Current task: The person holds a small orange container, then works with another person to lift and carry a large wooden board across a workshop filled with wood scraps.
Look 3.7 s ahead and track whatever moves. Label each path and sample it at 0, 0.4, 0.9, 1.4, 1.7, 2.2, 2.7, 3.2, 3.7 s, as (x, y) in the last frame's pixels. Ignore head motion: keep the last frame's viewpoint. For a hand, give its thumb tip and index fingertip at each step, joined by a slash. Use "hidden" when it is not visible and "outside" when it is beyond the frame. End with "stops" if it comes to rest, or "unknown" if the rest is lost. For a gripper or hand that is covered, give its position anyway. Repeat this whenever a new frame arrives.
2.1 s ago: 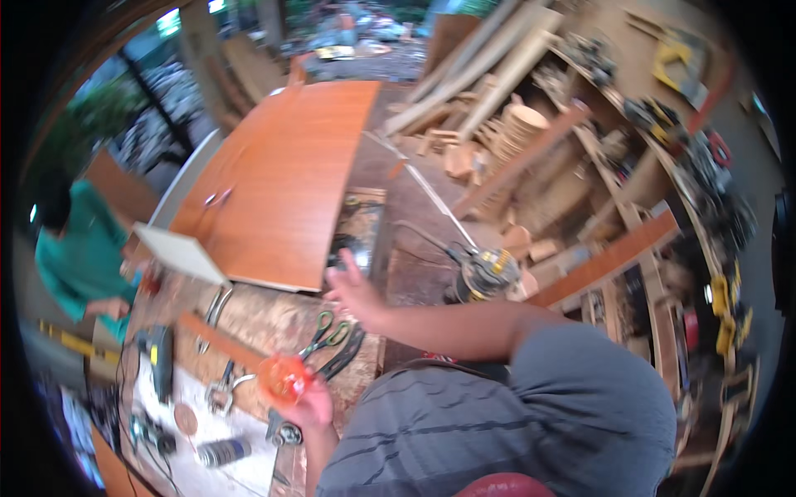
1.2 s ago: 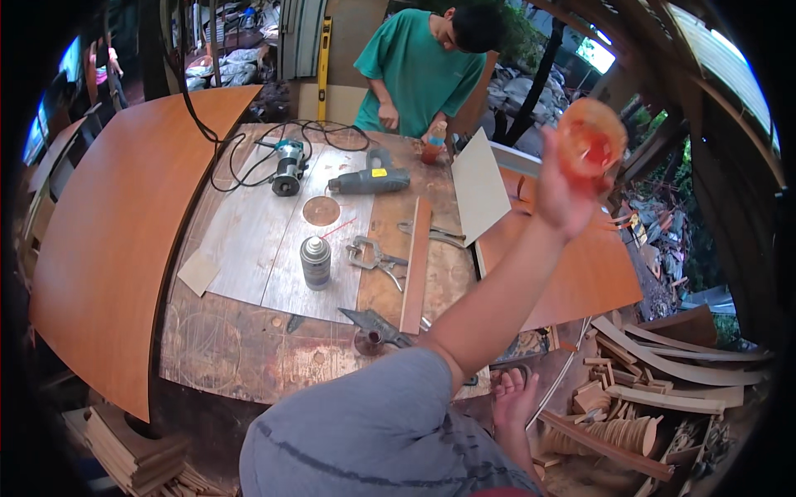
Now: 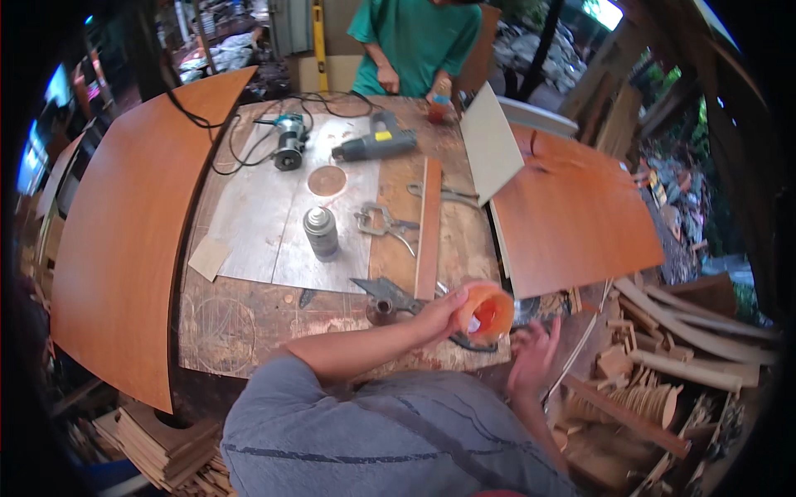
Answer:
small orange plastic container: (485, 312) (490, 293) (489, 294) (490, 290) (489, 289) (490, 288) (489, 293) (482, 302) (522, 266)
left hand: (464, 284)/(491, 284) (466, 266)/(495, 262) (467, 268)/(492, 262) (469, 265)/(493, 256) (466, 265)/(490, 255) (470, 268)/(492, 257) (471, 270)/(491, 264) (467, 281)/(485, 278) (505, 243)/(521, 249)
right hand: (545, 331)/(555, 316) (484, 351)/(504, 303) (471, 350)/(492, 300) (472, 343)/(496, 300) (478, 343)/(503, 297) (476, 348)/(495, 306) (509, 343)/(540, 289) (503, 347)/(525, 307) (535, 318)/(546, 308)

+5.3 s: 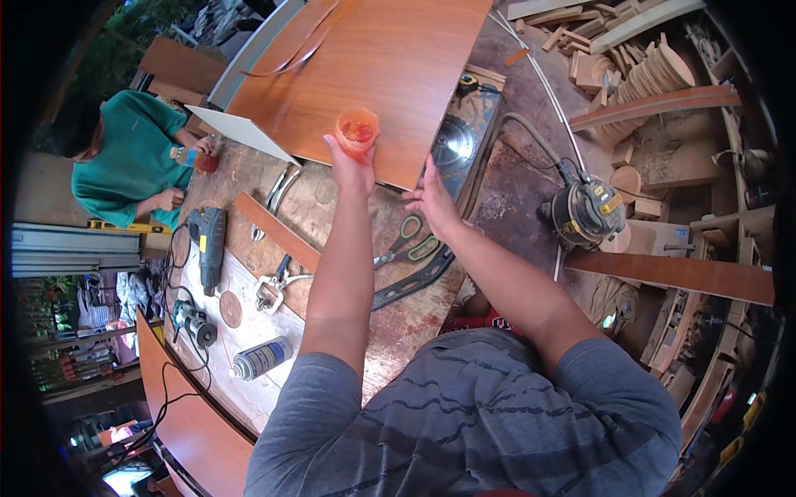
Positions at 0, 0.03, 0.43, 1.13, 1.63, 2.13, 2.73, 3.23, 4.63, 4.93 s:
small orange plastic container: (357, 132) (357, 132) (360, 131) (360, 135) (362, 132) (363, 132) (368, 128) (369, 130) (388, 136) (389, 135)
left hand: (323, 134)/(351, 118) (323, 134)/(350, 118) (324, 134)/(351, 118) (328, 134)/(352, 118) (328, 135)/(352, 118) (327, 135)/(354, 118) (330, 134)/(356, 118) (333, 133)/(357, 117) (357, 125)/(375, 114) (358, 127)/(375, 115)
right hand: (430, 162)/(428, 153) (429, 163)/(428, 155) (429, 177)/(423, 172) (415, 199)/(425, 178) (414, 164)/(440, 136) (405, 188)/(433, 158) (414, 202)/(431, 175) (406, 188)/(433, 162) (391, 182)/(395, 140) (392, 183)/(400, 137)

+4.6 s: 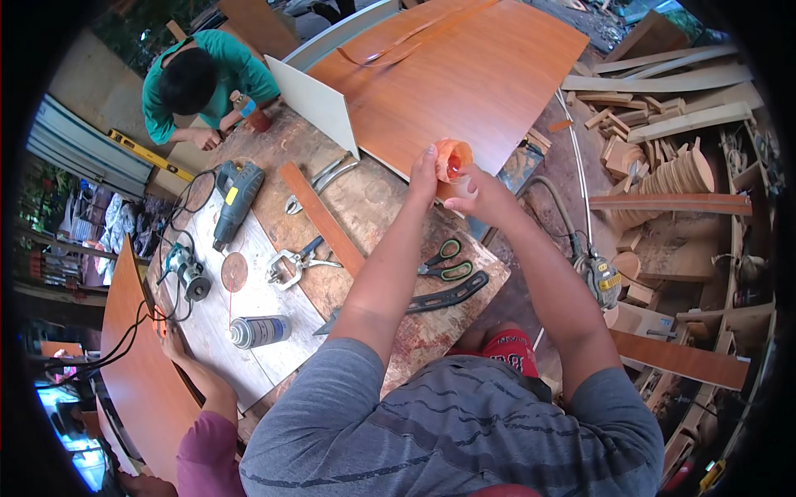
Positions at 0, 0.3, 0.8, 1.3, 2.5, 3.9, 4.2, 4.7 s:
left hand: (429, 142)/(445, 138) (429, 144)/(445, 139) (428, 143)/(445, 141) (426, 141)/(443, 140) (415, 138)/(435, 137) stops
right hand: (448, 203)/(461, 167) (449, 205)/(466, 167) (463, 195)/(475, 143) (466, 214)/(473, 163) (502, 215)/(476, 206) (495, 201)/(475, 202) (496, 200)/(472, 204) (501, 201)/(471, 206)

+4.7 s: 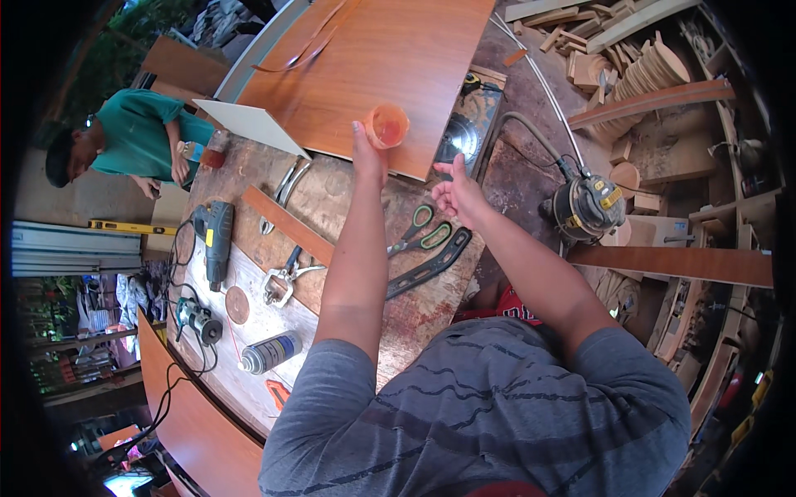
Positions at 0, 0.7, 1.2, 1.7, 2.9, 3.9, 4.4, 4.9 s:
right hand: (459, 151)/(435, 166) (437, 179)/(432, 176) (442, 162)/(436, 162) (437, 179)/(430, 175) (440, 168)/(435, 165) (442, 166)/(430, 165) (444, 158)/(436, 157) (443, 154)/(435, 153)

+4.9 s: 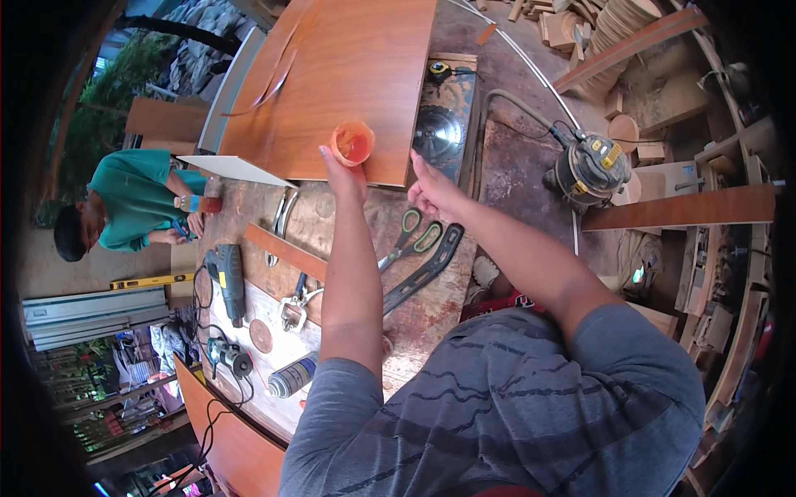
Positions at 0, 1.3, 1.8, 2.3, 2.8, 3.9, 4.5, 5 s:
small orange plastic container: hidden (350, 146) (350, 144) (350, 144) (349, 144) (368, 145) stops
right hand: (417, 155)/(414, 155) (411, 170)/(414, 161) (402, 154)/(418, 138) (406, 151)/(422, 132) (406, 156)/(419, 137) (379, 185)/(380, 148) (390, 184)/(385, 137) (421, 159)/(421, 125)

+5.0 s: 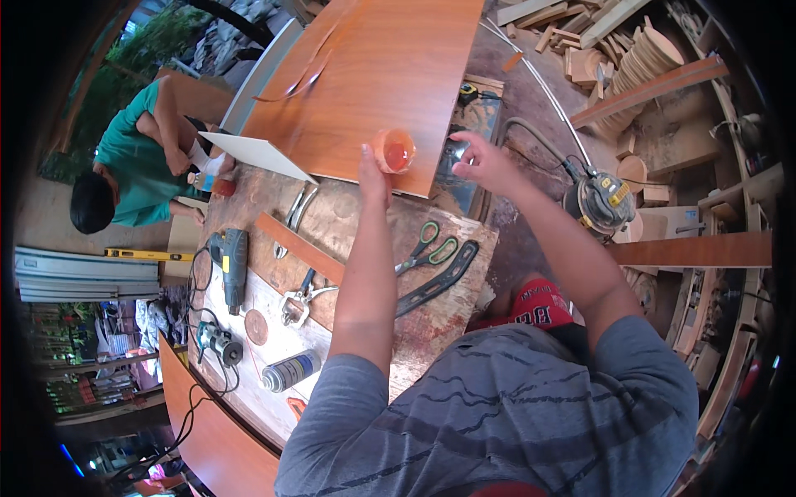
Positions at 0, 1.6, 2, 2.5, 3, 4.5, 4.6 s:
small orange plastic container: (394, 152) (391, 151) (390, 151) (389, 152) (389, 150) (378, 150) (378, 153)
right hand: (447, 173)/(450, 141) (439, 177)/(447, 157) (436, 169)/(442, 155) (438, 166)/(442, 155) (432, 169)/(444, 154) (479, 231)/(471, 214) (492, 225)/(484, 206)

